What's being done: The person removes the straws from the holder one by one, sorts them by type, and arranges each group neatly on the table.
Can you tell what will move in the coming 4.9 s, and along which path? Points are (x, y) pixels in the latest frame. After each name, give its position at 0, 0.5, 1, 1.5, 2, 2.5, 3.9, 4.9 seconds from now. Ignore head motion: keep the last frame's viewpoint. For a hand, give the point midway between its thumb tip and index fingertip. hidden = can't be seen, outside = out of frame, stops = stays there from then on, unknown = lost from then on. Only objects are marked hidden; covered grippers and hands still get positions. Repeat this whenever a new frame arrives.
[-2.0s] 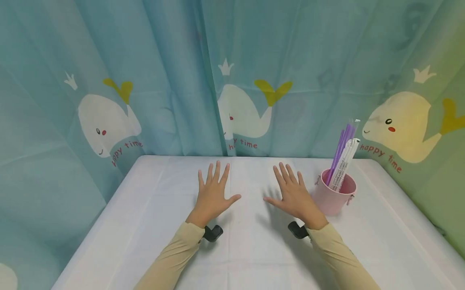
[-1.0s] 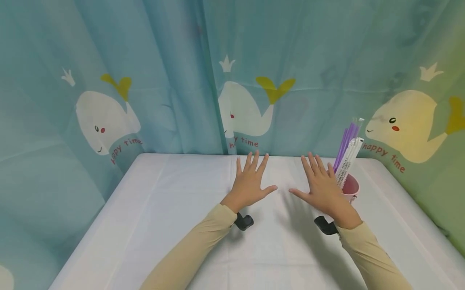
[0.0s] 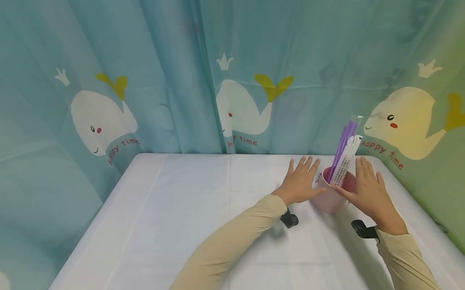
pink cup holder: (333, 192) (334, 192) (332, 192) (325, 192) (320, 192) (321, 191) (319, 190) (317, 190)
purple straw: hidden hidden hidden hidden hidden hidden (315, 152) (306, 142)
left hand: (323, 174) (331, 179) (328, 180) (319, 179) (309, 166) (314, 152) (315, 160) (309, 145)
right hand: (347, 172) (339, 180) (334, 181) (324, 181) (318, 181) (318, 181) (323, 185) (325, 189)

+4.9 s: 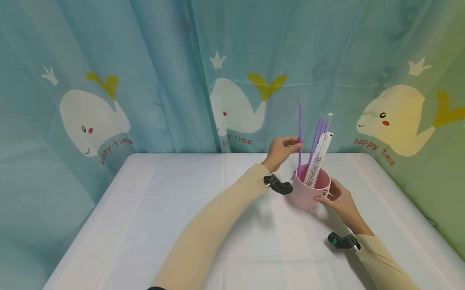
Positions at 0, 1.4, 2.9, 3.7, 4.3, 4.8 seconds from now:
purple straw: (300, 140) (260, 129) (188, 172) (164, 189) (155, 195) (155, 199)
left hand: (303, 143) (264, 124) (192, 161) (167, 175) (159, 183) (157, 189)

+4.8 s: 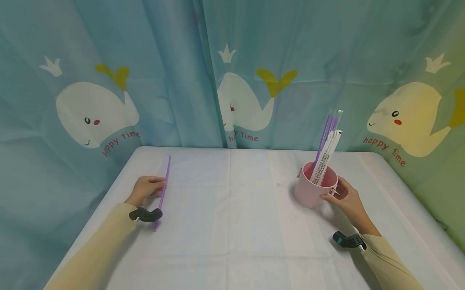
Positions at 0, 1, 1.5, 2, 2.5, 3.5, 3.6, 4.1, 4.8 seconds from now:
left hand: (164, 182) (168, 186) (167, 185) (163, 182) (165, 168) (201, 154) (205, 152) (234, 149) (271, 139)

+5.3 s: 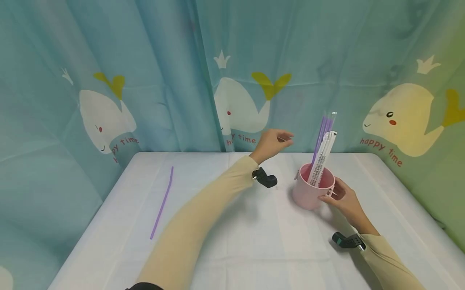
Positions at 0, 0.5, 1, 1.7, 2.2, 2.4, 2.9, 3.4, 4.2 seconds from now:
purple straw: hidden hidden hidden (317, 148) (313, 145) (313, 144) (312, 139) (308, 134) (299, 124)
left hand: (294, 139) (309, 143) (315, 152) (316, 159) (314, 156) (313, 154) (313, 147) (310, 139) (302, 125)

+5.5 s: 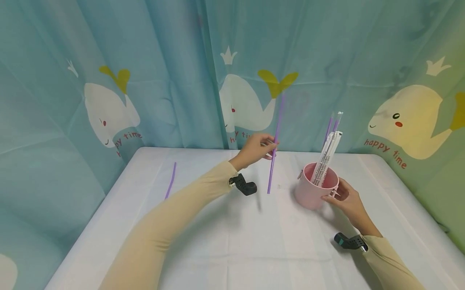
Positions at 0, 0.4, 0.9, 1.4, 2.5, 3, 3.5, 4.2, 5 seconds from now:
purple straw: (275, 144) (263, 149) (243, 156) (223, 163) (176, 178) (175, 182) (173, 189) (172, 193) (173, 194)
left hand: (278, 145) (265, 150) (246, 155) (225, 161) (176, 173) (175, 178) (173, 183) (173, 187) (175, 187)

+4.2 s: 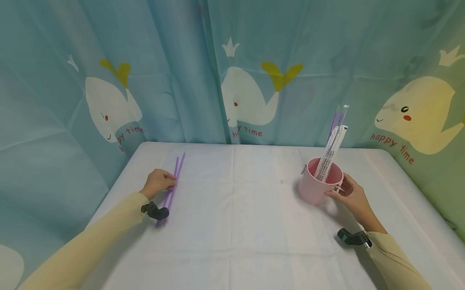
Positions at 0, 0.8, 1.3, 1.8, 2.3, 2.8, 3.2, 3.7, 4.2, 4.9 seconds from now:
purple straw: (174, 188) (176, 190) (175, 189) (175, 188) (174, 188) (176, 188) (174, 190) (173, 198) stops
left hand: (175, 182) (177, 182) (176, 182) (176, 182) (174, 183) (175, 182) (174, 180) (176, 172) (185, 161) (210, 152)

